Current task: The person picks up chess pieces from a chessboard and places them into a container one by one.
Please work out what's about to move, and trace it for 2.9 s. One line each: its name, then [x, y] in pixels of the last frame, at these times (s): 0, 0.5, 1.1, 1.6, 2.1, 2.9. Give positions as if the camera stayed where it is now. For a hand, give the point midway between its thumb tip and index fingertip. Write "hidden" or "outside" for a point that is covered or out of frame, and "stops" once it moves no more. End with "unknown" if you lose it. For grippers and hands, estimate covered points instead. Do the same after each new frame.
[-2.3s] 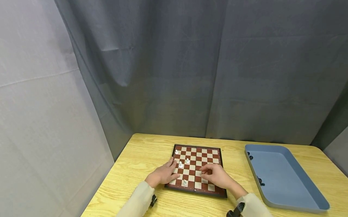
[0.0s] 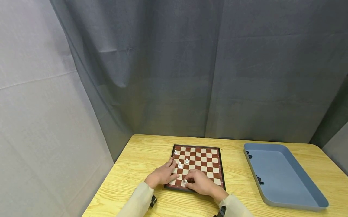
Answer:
white chess knight: [185, 181] [189, 178] [193, 175] [199, 173] [206, 171] [221, 163]
right hand: [188, 181] [192, 178] [196, 176] [201, 173] [208, 171] [221, 165]

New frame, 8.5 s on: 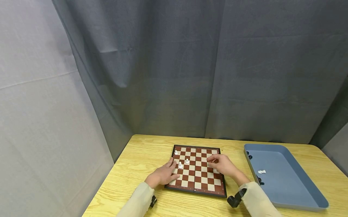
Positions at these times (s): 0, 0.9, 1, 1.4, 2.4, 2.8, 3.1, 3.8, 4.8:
white chess pawn: [187, 161] [187, 161] [187, 161] [187, 161] [187, 161] [187, 161] [189, 162] [197, 163] [226, 161]
right hand: [211, 160] [196, 160] [195, 160] [193, 159] [191, 160] [192, 160] [192, 161] [200, 162] [227, 160]

